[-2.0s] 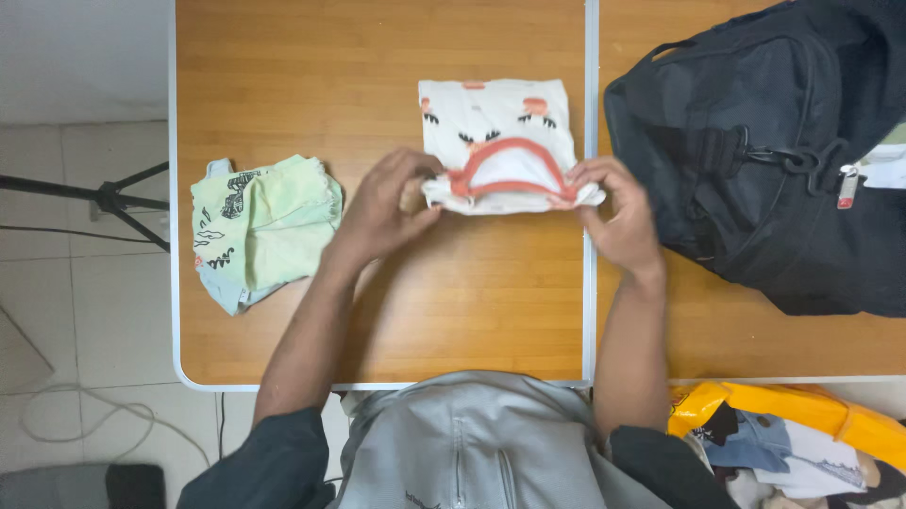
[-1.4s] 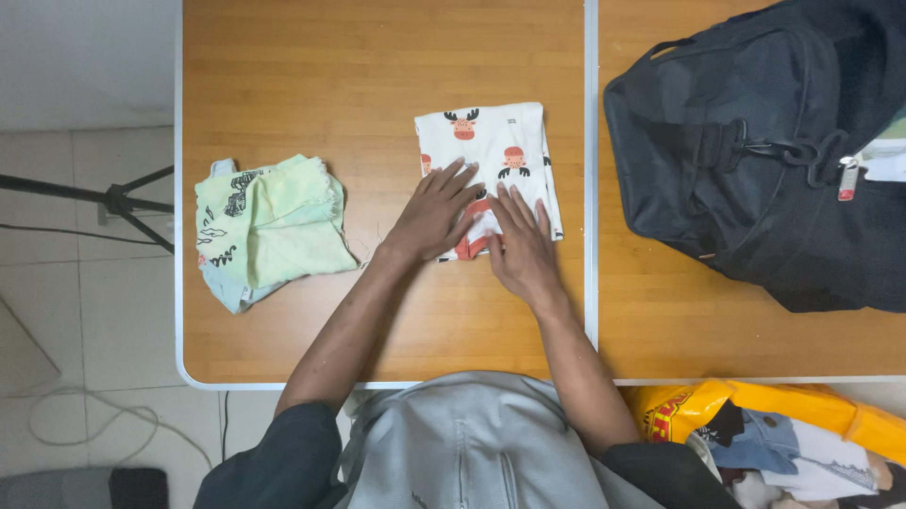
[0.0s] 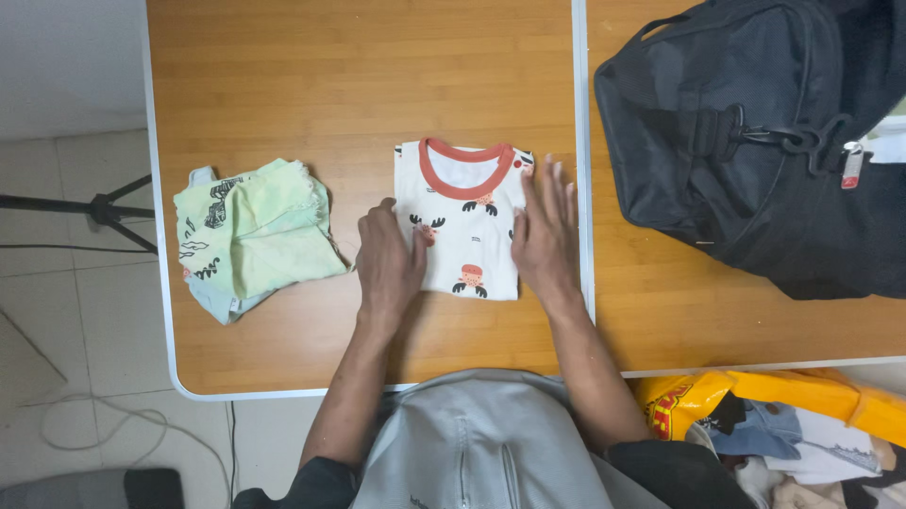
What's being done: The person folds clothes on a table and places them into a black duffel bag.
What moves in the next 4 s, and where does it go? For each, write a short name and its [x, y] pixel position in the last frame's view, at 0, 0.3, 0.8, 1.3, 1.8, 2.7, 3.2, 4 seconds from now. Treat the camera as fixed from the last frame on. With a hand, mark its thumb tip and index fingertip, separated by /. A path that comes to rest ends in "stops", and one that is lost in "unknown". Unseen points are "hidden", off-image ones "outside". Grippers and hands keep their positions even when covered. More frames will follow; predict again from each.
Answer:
black duffel bag: [772, 144] [772, 144] [772, 144] [772, 144] [772, 144] [772, 144] outside outside
left hand: [421, 232]/[392, 201] [488, 263]/[489, 205] [474, 247]/[433, 184] [469, 219]/[466, 163] [467, 222]/[453, 164] [518, 262]/[497, 198] [678, 264]/[654, 161] [632, 258]/[625, 176]
right hand: [518, 213]/[526, 169] [472, 235]/[475, 188] [493, 218]/[515, 170] [471, 201]/[476, 144] [490, 195]/[514, 141] [537, 246]/[549, 205] [726, 183]/[809, 135] [642, 223]/[693, 161]

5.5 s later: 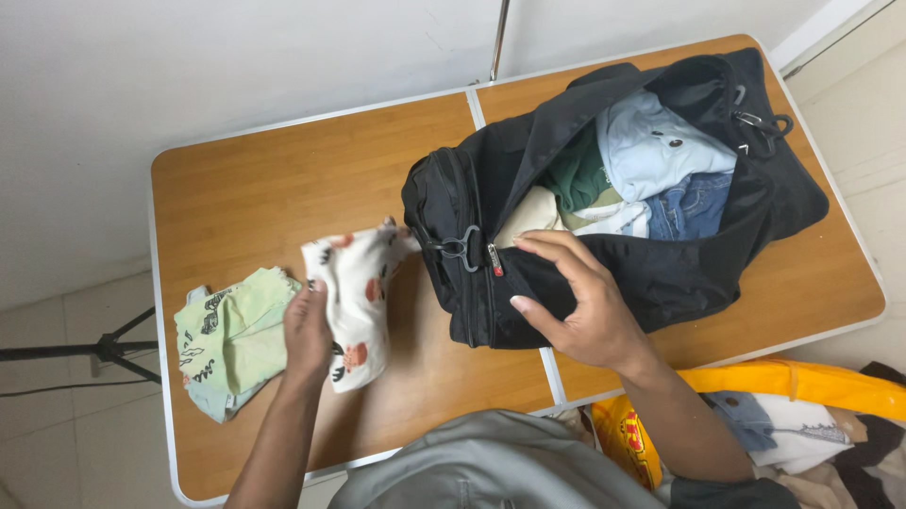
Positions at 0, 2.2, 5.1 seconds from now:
white reindeer-print shirt with red collar: [354, 300] [659, 197] [694, 168]
black duffel bag: [609, 205] [620, 239] [640, 248]
left hand: [321, 279]/[344, 277] [722, 139]/[736, 124] [578, 183]/[552, 146]
right hand: [515, 302]/[519, 244] [689, 167]/[646, 135] [598, 165]/[647, 120]

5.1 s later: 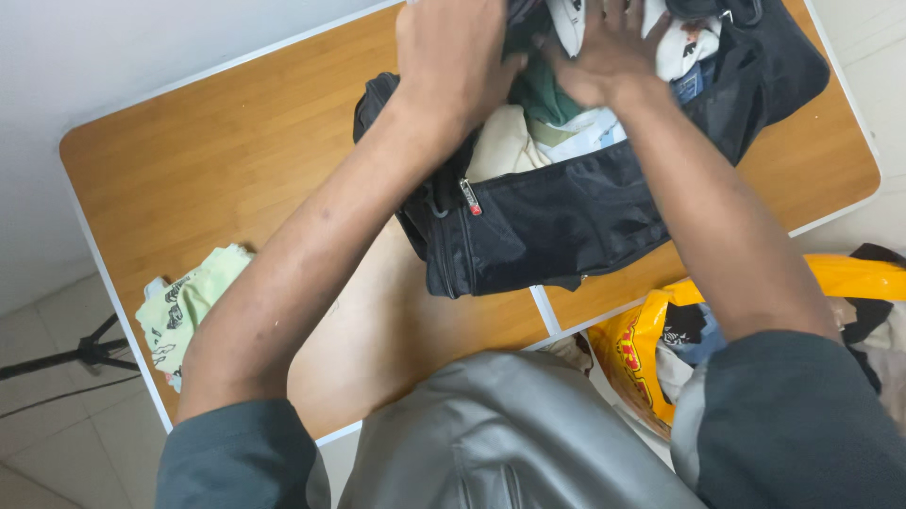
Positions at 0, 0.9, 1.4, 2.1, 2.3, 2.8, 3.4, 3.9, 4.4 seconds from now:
white reindeer-print shirt with red collar: [644, 40] outside stops
black duffel bag: [587, 148] [430, 215] [525, 116] [572, 71] [599, 51] [633, 37] [578, 79] stops
light green tie-dye shirt: [191, 304] [191, 304] [191, 304] [191, 304] [191, 304] [191, 304] [191, 304] [191, 304] [192, 330]
left hand: [510, 81]/[474, 39] [399, 188]/[366, 156] [294, 249]/[294, 230] [348, 255]/[329, 239] [347, 256]/[329, 241] [346, 258]/[327, 241] [348, 256]/[325, 233] [344, 264]/[334, 250] [180, 328]/[129, 332]
right hand: [538, 56]/outside [471, 217]/[472, 161] [365, 221]/[379, 183] [419, 160]/[426, 125] [449, 138]/[449, 102] [506, 98]/[503, 66] [384, 226]/[390, 182] [383, 235]/[384, 193] [383, 236]/[384, 194]

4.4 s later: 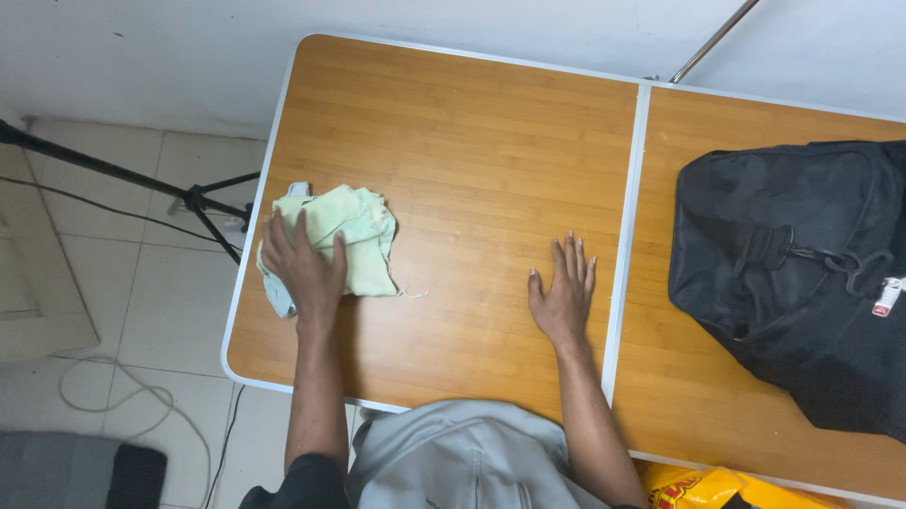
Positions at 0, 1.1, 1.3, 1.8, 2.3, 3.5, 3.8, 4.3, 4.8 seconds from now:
light green tie-dye shirt: [337, 243] [524, 284] [548, 208] [597, 155] [500, 214] [537, 280] [519, 282] [542, 266] [535, 273]
left hand: [339, 238]/[306, 217] [508, 216]/[518, 224] [507, 82]/[520, 109] [473, 53]/[483, 76] [623, 113]/[616, 115] [522, 396]/[527, 336] [480, 347]/[473, 335] [554, 372]/[551, 321] [577, 417]/[575, 388]
right hand: [534, 273]/[558, 242] [567, 287]/[580, 259] [651, 225]/[663, 205] [751, 243]/[763, 203] [563, 323]/[572, 253] [536, 279]/[543, 249] [570, 262]/[568, 256] [659, 221]/[656, 215] [647, 200]/[653, 190]

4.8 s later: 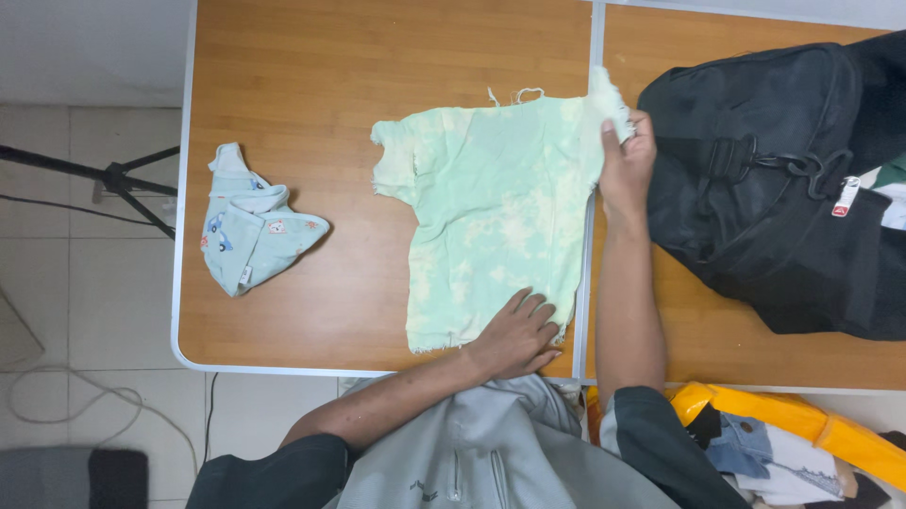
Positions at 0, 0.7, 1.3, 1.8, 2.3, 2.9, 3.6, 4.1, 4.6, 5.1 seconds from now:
light green tie-dye shirt: [498, 219] [489, 230] [479, 232] [483, 233] [485, 234] [488, 242] [492, 237] [494, 220] [483, 227] [475, 227]
left hand: [554, 357]/[549, 329] [384, 167]/[357, 160] [384, 144]/[374, 157] [472, 213]/[470, 206] [452, 186]/[450, 179] [467, 245]/[463, 235] [413, 162]/[417, 166] [364, 133]/[350, 130] [383, 149]/[365, 134] [376, 151]/[365, 139]
right hand: [603, 126]/[608, 115] [561, 246]/[552, 249] [528, 221]/[525, 218] [520, 223]/[515, 217] [504, 234]/[507, 206] [528, 234]/[516, 225] [584, 169]/[576, 170] [614, 152]/[623, 143] [519, 150]/[522, 132] [475, 159]/[476, 141]

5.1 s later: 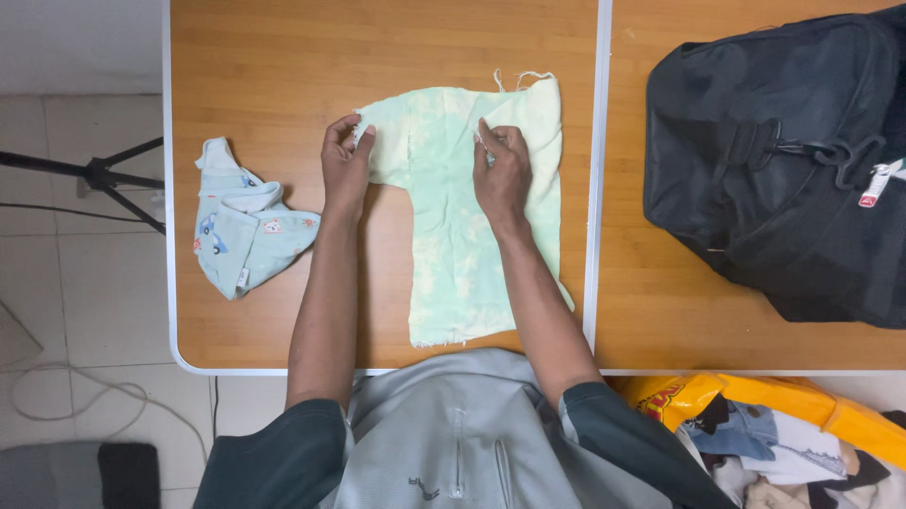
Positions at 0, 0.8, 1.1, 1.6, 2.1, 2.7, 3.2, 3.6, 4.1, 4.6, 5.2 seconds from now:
light green tie-dye shirt: [478, 209] [500, 206] [500, 208] [483, 207] [483, 207] [488, 202] [490, 207] [492, 207] [484, 208] [488, 216] [475, 221]
left hand: [372, 131]/[359, 117] [484, 220]/[458, 162] [517, 301]/[505, 233] [501, 337]/[498, 265] [490, 351]/[494, 288] [559, 201]/[543, 150] [565, 195]/[552, 129] [572, 202]/[558, 129] [505, 103]/[494, 91] [511, 120]/[507, 98] [505, 124]/[499, 96]
right hand: [479, 138]/[479, 118] [651, 124]/[650, 113] [670, 138]/[671, 125] [599, 154]/[617, 124] [518, 175]/[543, 128] [616, 155]/[641, 147] [627, 156]/[646, 151] [624, 139]/[627, 137] [533, 165]/[549, 123] [540, 297]/[569, 279] [493, 344]/[505, 322]

